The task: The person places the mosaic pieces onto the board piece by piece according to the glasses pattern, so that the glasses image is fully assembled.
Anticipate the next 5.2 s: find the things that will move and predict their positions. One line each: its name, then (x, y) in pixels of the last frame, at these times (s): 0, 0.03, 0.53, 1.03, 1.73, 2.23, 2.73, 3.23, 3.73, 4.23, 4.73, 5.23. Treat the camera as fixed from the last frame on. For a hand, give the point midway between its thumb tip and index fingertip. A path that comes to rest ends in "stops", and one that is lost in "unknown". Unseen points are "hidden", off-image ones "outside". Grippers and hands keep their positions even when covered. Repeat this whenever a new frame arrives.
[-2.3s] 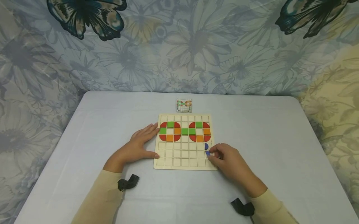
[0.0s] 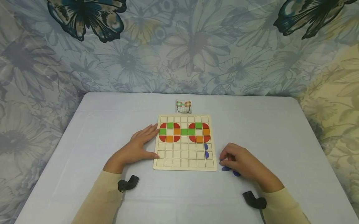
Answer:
blue semicircle mosaic piece: (221, 162) (221, 162) (222, 158) (219, 157) (202, 163) stops
right hand: (226, 162) (226, 162) (226, 160) (224, 157) (208, 161) (207, 164) (207, 164) (208, 164) (210, 156) (235, 146) (231, 159) (233, 166)

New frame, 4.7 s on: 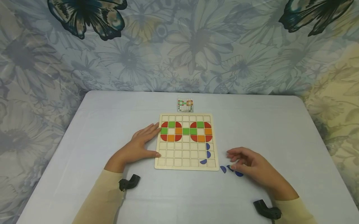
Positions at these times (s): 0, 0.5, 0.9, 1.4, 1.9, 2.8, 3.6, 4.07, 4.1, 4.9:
blue semicircle mosaic piece: (231, 168) (229, 165) (230, 166) (237, 167) (239, 167) (227, 160) (185, 149) (166, 145) (165, 145) (163, 144)
right hand: (234, 160) (235, 166) (234, 167) (241, 170) (245, 169) (230, 162) (190, 150) (171, 144) (170, 144) (165, 146)

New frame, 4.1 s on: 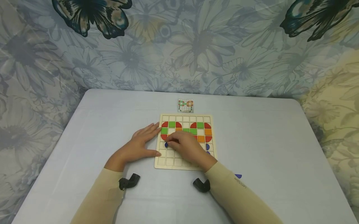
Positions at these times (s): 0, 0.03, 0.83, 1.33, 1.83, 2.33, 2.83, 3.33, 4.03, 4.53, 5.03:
right hand: (171, 144) (171, 144) (165, 145) (167, 146) (168, 145) (173, 144) (220, 137) (240, 151) (227, 172) (227, 173) (231, 174)

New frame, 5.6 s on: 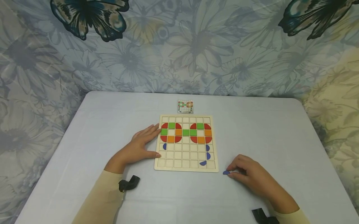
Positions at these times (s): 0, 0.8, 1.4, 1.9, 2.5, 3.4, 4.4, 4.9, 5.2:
blue semicircle mosaic piece: (226, 173) (224, 174) (224, 167) (205, 163) (176, 155) (163, 152) stops
right hand: (233, 175) (230, 175) (228, 170) (210, 168) (179, 155) (168, 152) (167, 155) (175, 144) (193, 138)

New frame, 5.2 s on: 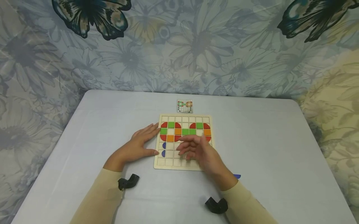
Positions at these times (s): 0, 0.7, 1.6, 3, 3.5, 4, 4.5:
blue semicircle mosaic piece: (237, 176) (237, 176) (237, 175) (212, 170) (173, 161) (168, 160) (168, 161)
right hand: (193, 137) (252, 143) (240, 176) (217, 172) (179, 163) (173, 164) (173, 164)

